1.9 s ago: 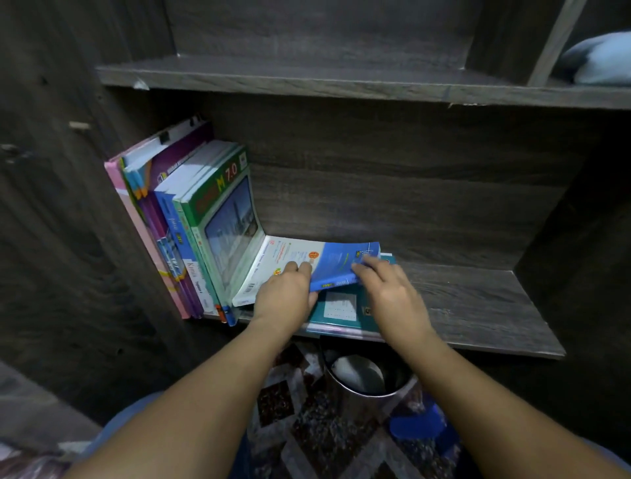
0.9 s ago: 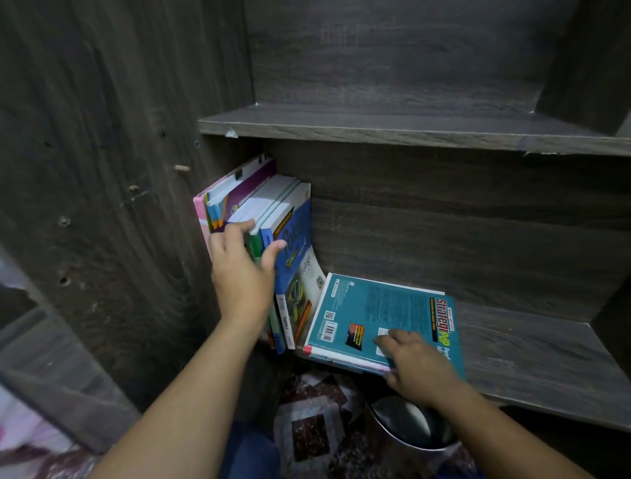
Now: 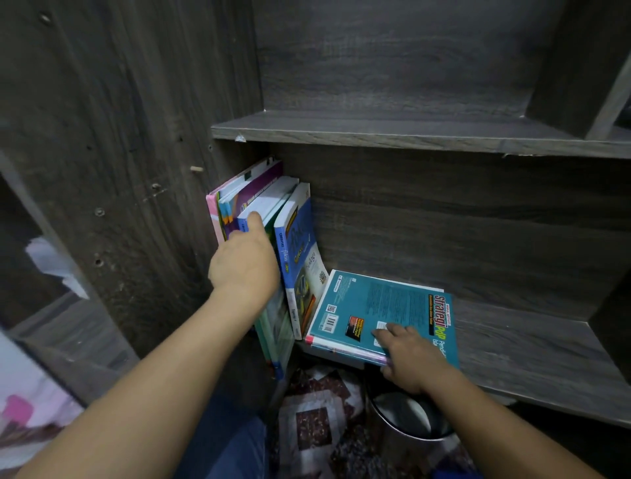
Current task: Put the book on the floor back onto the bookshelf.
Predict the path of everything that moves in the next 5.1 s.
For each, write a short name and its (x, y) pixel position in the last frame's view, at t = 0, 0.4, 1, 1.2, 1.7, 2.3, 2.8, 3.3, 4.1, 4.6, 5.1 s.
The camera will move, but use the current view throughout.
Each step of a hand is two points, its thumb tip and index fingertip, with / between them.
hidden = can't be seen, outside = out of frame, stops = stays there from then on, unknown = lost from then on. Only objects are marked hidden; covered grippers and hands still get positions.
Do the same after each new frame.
blue and white textbook: (301, 262) (301, 262) (292, 275) (294, 276) (307, 276) (313, 274) (307, 271) (290, 264) (299, 257) stops
blue and white textbook: hidden hidden hidden hidden (287, 278) (301, 272) (295, 269) (268, 266) stops
blue and white textbook: hidden hidden hidden hidden (277, 276) (291, 267) (285, 267) (259, 265) stops
pair of thin green books: (274, 306) (270, 316) (240, 330) (234, 340) (228, 348) (255, 260) (264, 268) (252, 271) (248, 267) stops
teal Strategi book: (383, 316) (383, 316) (383, 316) (383, 316) (383, 316) (383, 316) (383, 316) (383, 316) (383, 316) (395, 319) (390, 316)
left hand: (258, 246)/(250, 217) (259, 256)/(240, 235) (225, 270)/(215, 232) (217, 278)/(204, 242) (212, 274)/(202, 235) (241, 210)/(236, 183) (253, 299)/(236, 229) (242, 273)/(221, 213) (281, 279)/(274, 257) (373, 352)/(365, 314) (377, 360)/(372, 316)
right hand: (381, 362)/(371, 323) (332, 325)/(328, 281) (269, 234)/(266, 208) (265, 233)/(243, 207) (275, 240)/(290, 214) (293, 235)/(299, 210) (301, 258)/(296, 192) (278, 263)/(291, 212) (329, 271)/(317, 242) (432, 348)/(429, 330) (434, 376)/(425, 335)

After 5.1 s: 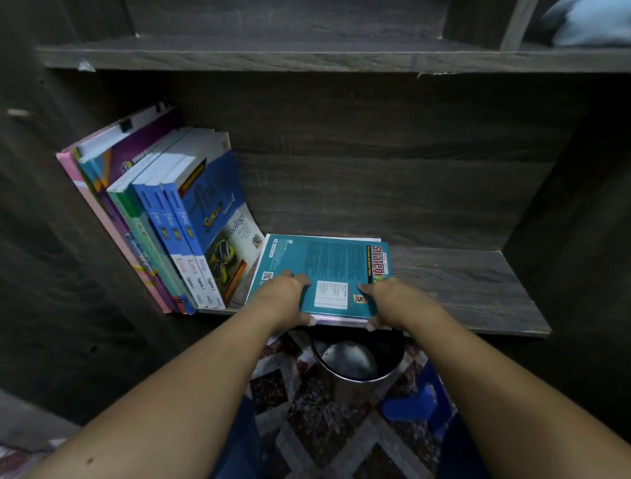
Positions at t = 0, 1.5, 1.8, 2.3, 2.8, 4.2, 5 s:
teal Strategi book: (323, 275) (213, 197) (216, 218) (216, 218) (216, 218) (216, 218) hidden
pink and white workbook: (337, 321) (337, 321) (320, 267) (291, 256) (222, 201) (134, 172) (134, 172)
white and teal PBD Plus workbook: hidden hidden (313, 304) (313, 304) (313, 304) (222, 185) (197, 218)
left hand: (315, 321)/(308, 277) (247, 230)/(204, 179) (299, 292)/(298, 249) (281, 272)/(290, 249) (237, 246)/(190, 204) (254, 247)/(222, 193) (208, 210)/(178, 191)
right hand: (371, 325)/(362, 287) (361, 326)/(333, 286) (359, 296)/(342, 276) (336, 259)/(344, 214) (355, 320)/(336, 285) (330, 275)/(321, 235) (316, 314)/(304, 295)

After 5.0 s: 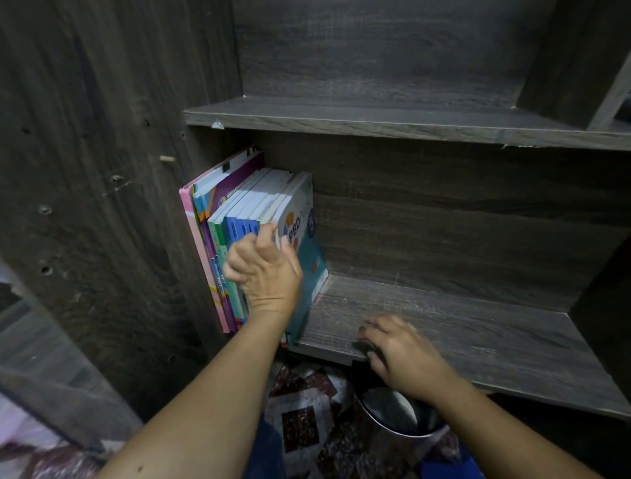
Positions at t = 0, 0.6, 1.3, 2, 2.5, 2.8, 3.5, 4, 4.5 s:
blue and white textbook: (254, 227) (254, 227) (254, 227) (254, 227) (254, 227) (254, 227) (254, 227) (254, 227) (271, 289)
blue and white textbook: (243, 228) (243, 228) (243, 228) (243, 228) (243, 228) (243, 228) (243, 228) (243, 228) (261, 292)
blue and white textbook: (232, 229) (232, 229) (232, 229) (232, 229) (232, 229) (232, 229) (232, 229) (232, 229) (251, 296)
pink and white workbook: (276, 212) (276, 212) (276, 212) (276, 212) (276, 212) (276, 212) (276, 212) (276, 212) (269, 303)
white and teal PBD Plus workbook: (304, 257) (303, 253) (300, 255) (303, 259) (301, 250) (294, 268) (238, 369) (192, 400) (197, 387)
left hand: (284, 244)/(264, 226) (282, 242)/(262, 230) (298, 238)/(267, 214) (286, 237)/(271, 227) (287, 260)/(268, 228) (278, 240)/(262, 169) (229, 305)/(247, 225) (188, 318)/(210, 245) (191, 324)/(208, 248)
right hand: (370, 354)/(359, 333) (357, 349)/(349, 331) (358, 352)/(350, 341) (358, 355)/(347, 344) (347, 342)/(336, 325) (313, 277)/(309, 233) (249, 215)/(259, 202) (255, 226)/(235, 197) (240, 224)/(254, 195)

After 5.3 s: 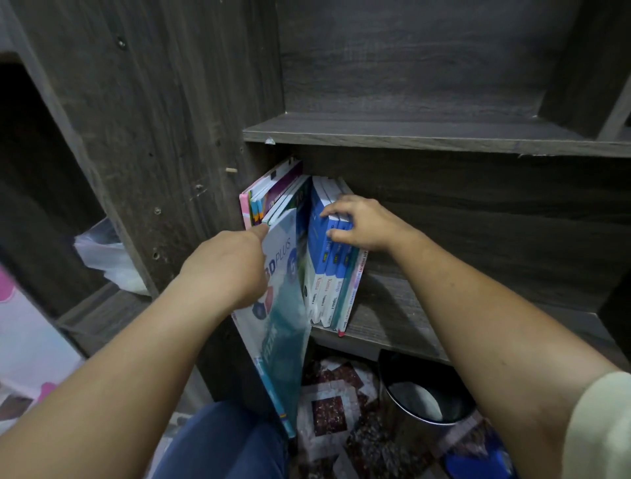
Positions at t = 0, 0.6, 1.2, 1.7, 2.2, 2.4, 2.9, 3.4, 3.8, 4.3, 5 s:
blue and white textbook: (337, 267) (336, 268) (322, 260) (308, 257) (308, 257) (308, 257) (308, 257) (308, 257) (315, 269) (332, 266) (319, 269)
blue and white textbook: (328, 267) (328, 267) (312, 260) (299, 257) (299, 257) (299, 257) (299, 257) (299, 257) (306, 270) (322, 266) (311, 270)
blue and white textbook: (317, 262) (318, 264) (303, 258) (289, 254) (289, 254) (289, 254) (289, 254) (289, 254) (298, 268) (312, 264) (302, 270)
pair of thin green books: (286, 202) (286, 202) (286, 202) (286, 202) (286, 202) (286, 202) (286, 202) hidden hidden hidden (284, 268)
teal Strategi book: (347, 277) (346, 275) (327, 261) hidden hidden hidden hidden (321, 270) (323, 269) (338, 268) (326, 268)
pink and white workbook: (355, 277) (354, 275) (333, 251) (328, 242) (332, 246) (329, 249) (325, 276) (250, 344) (243, 338) (258, 337) (241, 331)
white and teal PBD Plus workbook: (279, 311) (299, 251) (286, 248) (280, 230) (280, 230) (280, 230) (280, 230) (280, 230) (280, 230) (280, 230) (289, 267)
left hand: (260, 262)/(263, 210) (277, 232)/(291, 185) (278, 273)/(273, 215) (287, 271)/(280, 248) (322, 239)/(315, 218) (328, 247)/(315, 225) (306, 265)/(314, 200) (243, 275)/(271, 212) (231, 281)/(253, 213) (249, 283)/(270, 215) (225, 279)/(244, 214)
right hand: (327, 234)/(318, 216) (328, 234)/(316, 213) (323, 263)/(335, 201) (332, 301)/(324, 252) (351, 286)/(331, 251) (341, 286)/(325, 248) (344, 264)/(333, 228) (299, 217)/(289, 206) (289, 224)/(299, 213) (300, 224)/(304, 221) (270, 230)/(292, 206)

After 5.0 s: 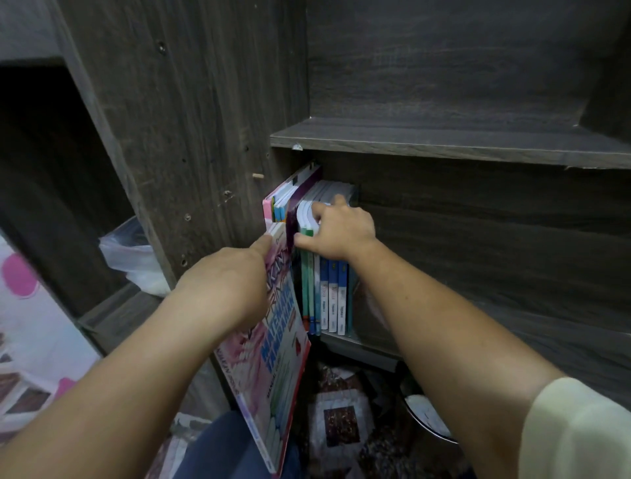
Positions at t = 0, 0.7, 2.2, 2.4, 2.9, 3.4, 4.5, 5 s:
blue and white textbook: (342, 278) (365, 278) (338, 270) (338, 270) hidden hidden (341, 288) (361, 279)
blue and white textbook: (333, 278) (355, 278) (327, 268) (327, 268) hidden hidden (330, 288) (351, 279)
blue and white textbook: (324, 278) (348, 278) (320, 265) (320, 265) hidden hidden (320, 289) (342, 279)
pair of thin green books: (308, 277) (332, 278) (305, 274) (305, 274) (305, 274) (305, 274) (304, 286) (326, 279)
teal Strategi book: (351, 278) (374, 280) (355, 251) (355, 251) (359, 244) (349, 270) (241, 348) (285, 285)
pink and white workbook: (271, 346) (300, 271) (300, 275) (292, 240) (292, 240) (292, 240) (295, 284) (316, 278)
white and teal PBD Plus workbook: (317, 278) (344, 279) (312, 269) (312, 269) (312, 269) (312, 269) (312, 288) (335, 282)
left hand: (250, 288)/(270, 221) (305, 238)/(292, 205) (312, 250)/(300, 223) (316, 256)/(296, 219) (345, 266)/(343, 255) (321, 253)/(324, 203) (240, 261)/(261, 209) (271, 231)/(287, 190)
right hand: (293, 237)/(315, 212) (323, 242)/(336, 221) (368, 296)/(347, 260) (366, 298)/(346, 259) (374, 292)/(367, 245) (370, 271)/(356, 229) (287, 236)/(292, 205) (311, 240)/(316, 187)

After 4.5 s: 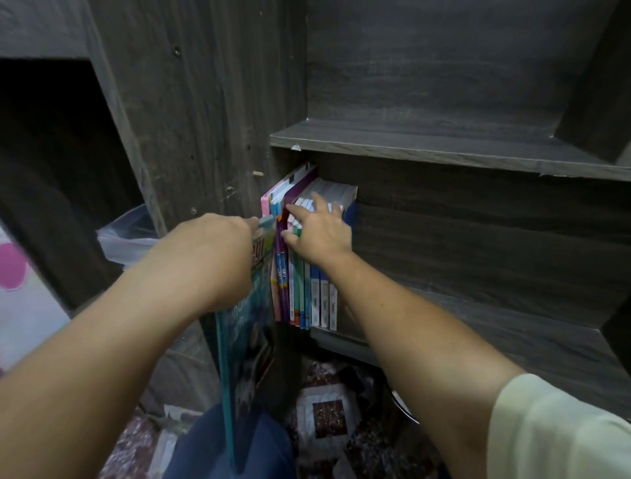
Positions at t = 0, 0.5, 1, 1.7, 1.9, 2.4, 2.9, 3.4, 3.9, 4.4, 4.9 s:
blue and white textbook: (335, 281) (355, 272) (354, 266) (343, 253) (337, 256) (337, 254) (351, 244) (351, 244) (351, 244) (338, 248) (344, 250)
blue and white textbook: (324, 281) (346, 272) (345, 266) (333, 252) (333, 252) (333, 252) (333, 252) (333, 252) (329, 253) (326, 253) (334, 256)
blue and white textbook: (315, 281) (337, 272) (337, 265) (324, 251) (324, 251) (324, 251) (324, 251) (324, 251) (321, 253) (319, 255) (327, 257)
pair of thin green books: (300, 279) (323, 272) (322, 265) (311, 238) stops
teal Strategi book: (246, 331) (286, 275) (300, 265) (301, 255) (298, 235) (298, 235) (298, 235) (298, 235) (298, 235) hidden hidden
pink and white workbook: (292, 277) (314, 270) (314, 261) (302, 238) stops
white and teal PBD Plus workbook: (308, 281) (329, 275) (329, 267) (315, 255) stops
left hand: (242, 253)/(262, 205) (271, 227)/(286, 188) (288, 278)/(291, 205) (311, 262)/(288, 262) (295, 258)/(283, 258) (311, 269)/(292, 268) (312, 278)/(295, 274) (353, 302)/(352, 286) (339, 266)/(350, 223) (295, 262)/(337, 228) (303, 261)/(333, 227)
right hand: (284, 232)/(289, 203) (307, 237)/(312, 186) (329, 257)/(337, 199) (335, 272)/(351, 204) (326, 272)/(348, 209) (331, 280)/(345, 225) (350, 276)/(343, 249) (390, 282)/(386, 262) (366, 288)/(362, 241) (310, 292)/(347, 229) (327, 296)/(344, 227)

